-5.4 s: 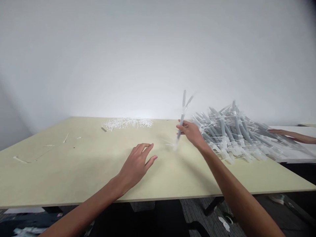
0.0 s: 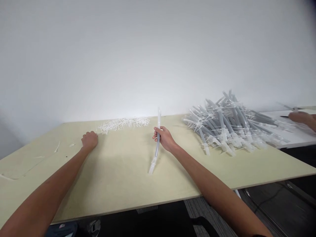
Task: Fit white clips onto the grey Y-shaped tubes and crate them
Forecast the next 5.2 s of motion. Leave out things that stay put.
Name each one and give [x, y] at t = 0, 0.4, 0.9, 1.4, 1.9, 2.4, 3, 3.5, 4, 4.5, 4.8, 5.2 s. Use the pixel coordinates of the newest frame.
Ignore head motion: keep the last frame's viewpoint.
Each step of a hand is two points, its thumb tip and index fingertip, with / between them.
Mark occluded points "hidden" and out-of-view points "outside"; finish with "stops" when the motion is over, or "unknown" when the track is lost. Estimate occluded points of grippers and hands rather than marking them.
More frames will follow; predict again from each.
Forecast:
grey Y-shaped tube: [158, 142] [158, 141] [156, 148] [156, 147] [158, 147] [166, 141] [172, 137] [164, 147] [162, 149] stops
white zip-tie clip: hidden [116, 120] [126, 123] [128, 125] [130, 128] [146, 134] [163, 140] [123, 124] [132, 128] [129, 128] [132, 129] [133, 131]
left hand: [98, 135]/[95, 135] [114, 119]/[112, 114] [125, 120]/[123, 121] [128, 124]/[126, 123] [131, 126]/[132, 125] [139, 131]/[141, 128] [158, 140]/[159, 141] [123, 124]/[121, 125] [131, 127]/[131, 128] [127, 124]/[129, 127] [129, 126]/[130, 128] [130, 127]/[130, 129]
right hand: [155, 127]/[158, 129] [160, 123]/[155, 126] [147, 133]/[151, 137] [146, 133]/[150, 137] [148, 133]/[152, 137] [158, 123]/[158, 126] [167, 119]/[165, 122] [153, 131]/[153, 134] [149, 134]/[149, 138] [149, 135]/[149, 138] [149, 135]/[150, 139] [150, 133]/[149, 139]

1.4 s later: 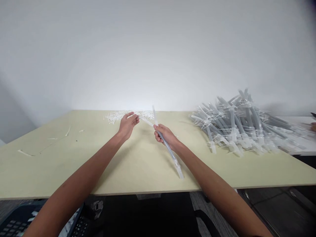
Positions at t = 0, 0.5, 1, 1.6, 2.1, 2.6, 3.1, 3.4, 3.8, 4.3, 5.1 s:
grey Y-shaped tube: [164, 140] [166, 140] [174, 135] [180, 132] [171, 141] [169, 142] [170, 143] [169, 143] [170, 143] [164, 145] [161, 146]
white zip-tie clip: [136, 117] [139, 119] [154, 127] [169, 135] [132, 115] [141, 119] [138, 119] [140, 121] [141, 122] [130, 118] [131, 122]
left hand: [137, 115]/[135, 114] [140, 117]/[141, 117] [147, 123]/[148, 120] [164, 134]/[165, 135] [132, 114]/[129, 116] [140, 118]/[139, 119] [136, 115]/[137, 118] [137, 117]/[138, 120] [138, 118]/[138, 121] [130, 115]/[130, 116] [131, 117]/[132, 117]
right hand: [155, 126]/[158, 130] [156, 126]/[160, 130] [168, 117]/[166, 120] [176, 114]/[174, 116] [162, 124]/[160, 127] [158, 127]/[157, 130] [158, 128]/[157, 131] [157, 128]/[157, 132] [158, 126]/[157, 132] [154, 134]/[152, 140] [152, 138]/[151, 144]

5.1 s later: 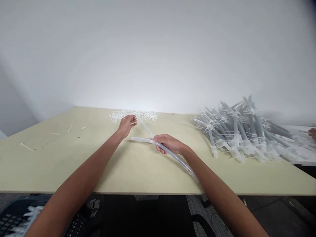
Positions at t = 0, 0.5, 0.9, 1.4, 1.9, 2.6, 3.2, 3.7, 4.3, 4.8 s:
white zip-tie clip: [134, 122] [137, 121] [137, 119] [136, 118] [134, 115] [131, 111] [134, 115] [137, 117] stops
left hand: [135, 116]/[135, 117] [139, 118]/[139, 121] [138, 117]/[138, 120] [137, 116]/[137, 119] [136, 117]/[135, 116] [133, 114]/[133, 110] [137, 116]/[136, 113] [137, 116]/[139, 118] stops
right hand: [155, 139]/[154, 145] [155, 140]/[152, 146] [155, 140]/[152, 145] [155, 140]/[152, 146] [154, 140]/[153, 146] [154, 140]/[154, 146] [154, 140]/[153, 146] [156, 135]/[155, 145] [158, 131]/[152, 143] [158, 132]/[152, 145]

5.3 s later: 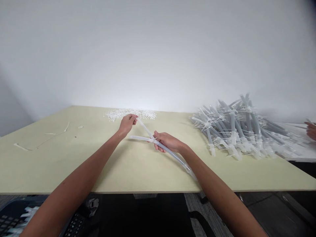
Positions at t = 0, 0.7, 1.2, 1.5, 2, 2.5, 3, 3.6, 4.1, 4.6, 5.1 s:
grey Y-shaped tube: [162, 146] [164, 140] [159, 144] [159, 145] [160, 147] [161, 147] [164, 145] [166, 143] [166, 143] [168, 143] [169, 143]
white zip-tie clip: [137, 118] [143, 124] [153, 129] [143, 124] [139, 121] [155, 129] [157, 130] stops
left hand: [135, 116]/[138, 118] [142, 122]/[142, 123] [148, 125]/[150, 126] [139, 124]/[141, 125] [139, 121]/[139, 121] [154, 126]/[156, 128] [157, 127]/[158, 130] stops
right hand: [155, 132]/[152, 144] [164, 123]/[160, 123] [160, 128]/[158, 126] [160, 129]/[157, 125] [159, 130]/[155, 126] [162, 129]/[157, 126] [166, 121]/[160, 126] [164, 124]/[163, 124] [163, 124]/[163, 124] [164, 124]/[160, 122] [160, 128]/[159, 121]

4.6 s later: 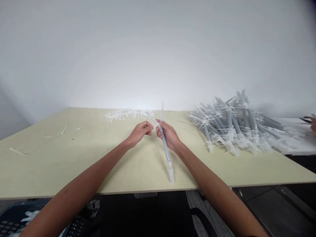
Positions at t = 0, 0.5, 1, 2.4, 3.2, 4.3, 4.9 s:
left hand: [154, 127]/[152, 130] [154, 127]/[152, 130] [154, 129]/[150, 131] [153, 126]/[152, 137] [152, 124]/[155, 130] stops
right hand: [161, 122]/[156, 121] [156, 127]/[156, 120] [158, 124]/[157, 123] [159, 122]/[157, 126] [161, 121]/[154, 122] [158, 123]/[154, 124] [157, 124]/[153, 129]

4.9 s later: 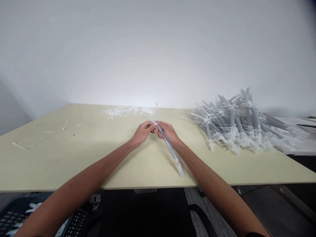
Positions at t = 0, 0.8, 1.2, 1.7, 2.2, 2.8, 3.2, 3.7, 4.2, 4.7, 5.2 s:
white zip-tie clip: hidden hidden hidden hidden hidden hidden [148, 123] [153, 125] [154, 128] [150, 127] [150, 126]
left hand: [156, 125]/[156, 129] [156, 128]/[155, 137] [144, 123]/[144, 123] [139, 119]/[138, 118] [137, 120]/[136, 118] [136, 120]/[136, 119] [149, 123]/[148, 122] [152, 124]/[152, 125] [151, 127]/[150, 129] [149, 124]/[148, 126] [150, 126]/[151, 127]
right hand: [159, 122]/[155, 127] [158, 123]/[157, 123] [164, 122]/[163, 122] [162, 122]/[161, 122] [162, 123]/[160, 123] [162, 123]/[160, 123] [160, 121]/[159, 123] [156, 124]/[155, 122] [161, 122]/[160, 117] [156, 123]/[166, 114] [159, 121]/[156, 123]

